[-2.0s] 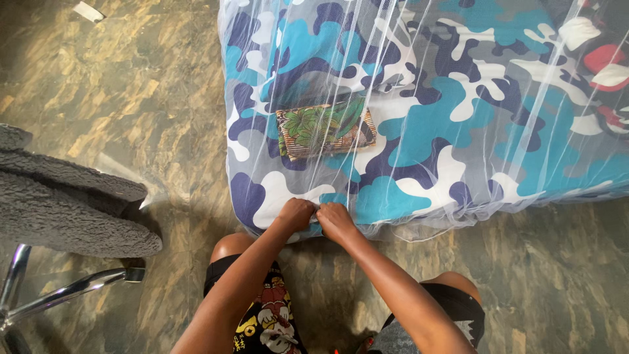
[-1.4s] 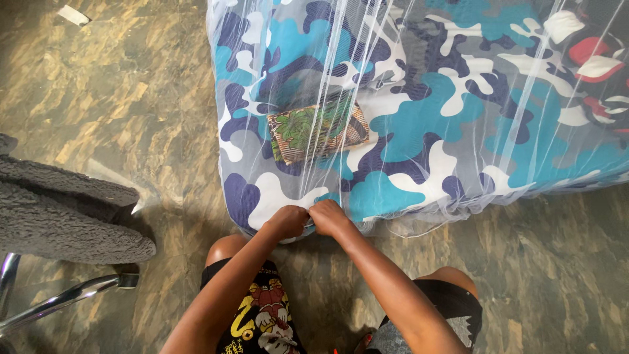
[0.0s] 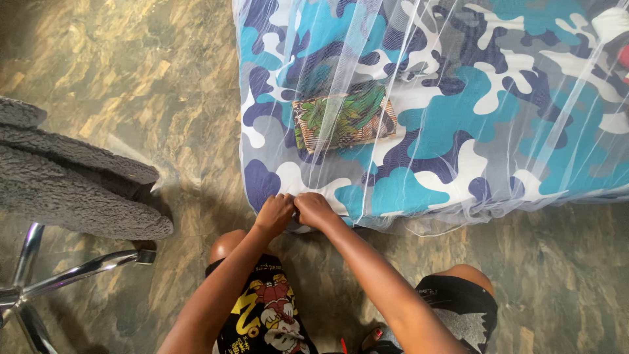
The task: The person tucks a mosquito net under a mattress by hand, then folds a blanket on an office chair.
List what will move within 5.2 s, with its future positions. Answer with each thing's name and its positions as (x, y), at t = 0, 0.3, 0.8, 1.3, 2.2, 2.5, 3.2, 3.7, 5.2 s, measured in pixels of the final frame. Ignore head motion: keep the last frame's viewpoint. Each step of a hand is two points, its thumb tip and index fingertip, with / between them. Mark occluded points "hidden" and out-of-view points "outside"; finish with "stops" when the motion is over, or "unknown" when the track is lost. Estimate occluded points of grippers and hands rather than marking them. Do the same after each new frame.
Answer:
white mosquito net: (425, 108) (421, 115) (437, 113) (469, 108) (515, 110) (536, 113) (489, 52) outside hidden
grey fleece blanket: (69, 177) (69, 177) (69, 177) (69, 177) (69, 177) (69, 177) (69, 177) (69, 177) outside
left hand: (287, 212)/(287, 209) (288, 217)/(290, 217) (291, 224)/(292, 220) (318, 214)/(306, 216) (364, 216)/(364, 212) (383, 212)/(376, 206) (344, 207)/(337, 191) (311, 227)/(304, 226) outside
right hand: (302, 215)/(303, 210) (301, 219)/(303, 214) (305, 223)/(304, 219) (361, 202)/(360, 201) (393, 204)/(392, 205) (406, 206)/(402, 199) (396, 221)/(412, 181) (363, 192)/(369, 184) outside

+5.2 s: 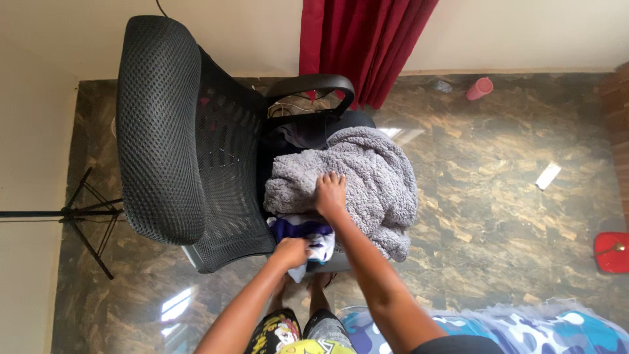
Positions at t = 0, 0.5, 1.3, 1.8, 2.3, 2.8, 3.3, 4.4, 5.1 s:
grey fleece blanket: (349, 187) (364, 192) (386, 205) (381, 193) (353, 190) (355, 190) (429, 218) outside outside
blue camouflage cloth: (307, 239) (308, 240) (289, 199) stops
left hand: (310, 252)/(306, 246) (303, 249)/(299, 241) (277, 208)/(269, 201) (363, 239)/(361, 198) (313, 184)/(312, 187) (313, 184)/(318, 185) (411, 207)/(416, 203) outside outside
right hand: (318, 192)/(322, 175) (403, 246)/(401, 228) (478, 226)/(465, 220) (428, 185)/(440, 181) (375, 186)/(381, 183) (394, 245)/(395, 242) (553, 293)/(547, 293) outside outside

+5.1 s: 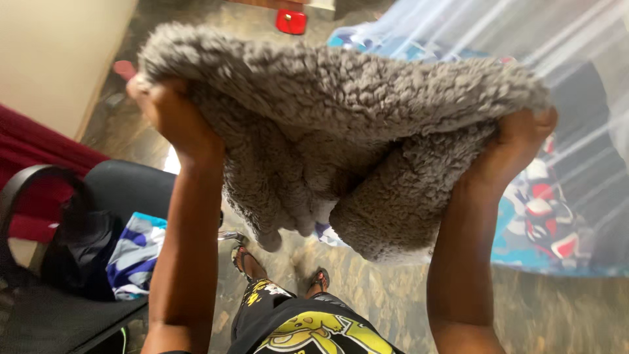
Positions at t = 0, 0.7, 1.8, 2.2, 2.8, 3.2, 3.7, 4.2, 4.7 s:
grey fleece blanket: (344, 133) (91, 210) (183, 247) (182, 249) (174, 235) (161, 239) (170, 238) (171, 240) (165, 252)
left hand: (170, 87)/(154, 68) outside (97, 249)/(79, 250) (89, 259)/(72, 260) (77, 271)/(66, 275) (54, 237)/outside (80, 263)/(63, 261) (89, 257)/(69, 259) (71, 240)/(14, 259)
right hand: (512, 102)/(525, 107) outside (185, 193)/(195, 173) (189, 187)/(201, 180) (112, 139)/(112, 139) (5, 260)/(9, 251) (141, 245)/(112, 223) (144, 247)/(131, 226) (179, 209)/(171, 202)

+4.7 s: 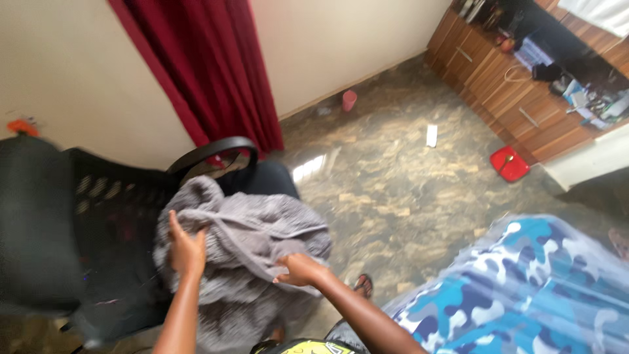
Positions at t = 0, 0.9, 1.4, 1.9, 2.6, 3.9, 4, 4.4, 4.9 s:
grey fleece blanket: (241, 251) (223, 266) (213, 277) (213, 277) (213, 277) (213, 277) (213, 277) (284, 208) (256, 214)
left hand: (204, 232)/(171, 215) (233, 197)/(219, 201) (250, 116)/(241, 120) (340, 39)/(327, 41) (356, 6)/(344, 7) (365, 118)/(349, 129) (373, 146)/(358, 161) (346, 193)/(332, 211) (269, 206)/(255, 224)
right hand: (277, 281)/(279, 263) (361, 176)/(357, 170) (340, 76)/(335, 76) (365, 23)/(355, 25) outside (361, 86)/(344, 89) (362, 106)/(343, 111) (349, 168)/(330, 176) (273, 191)/(261, 198)

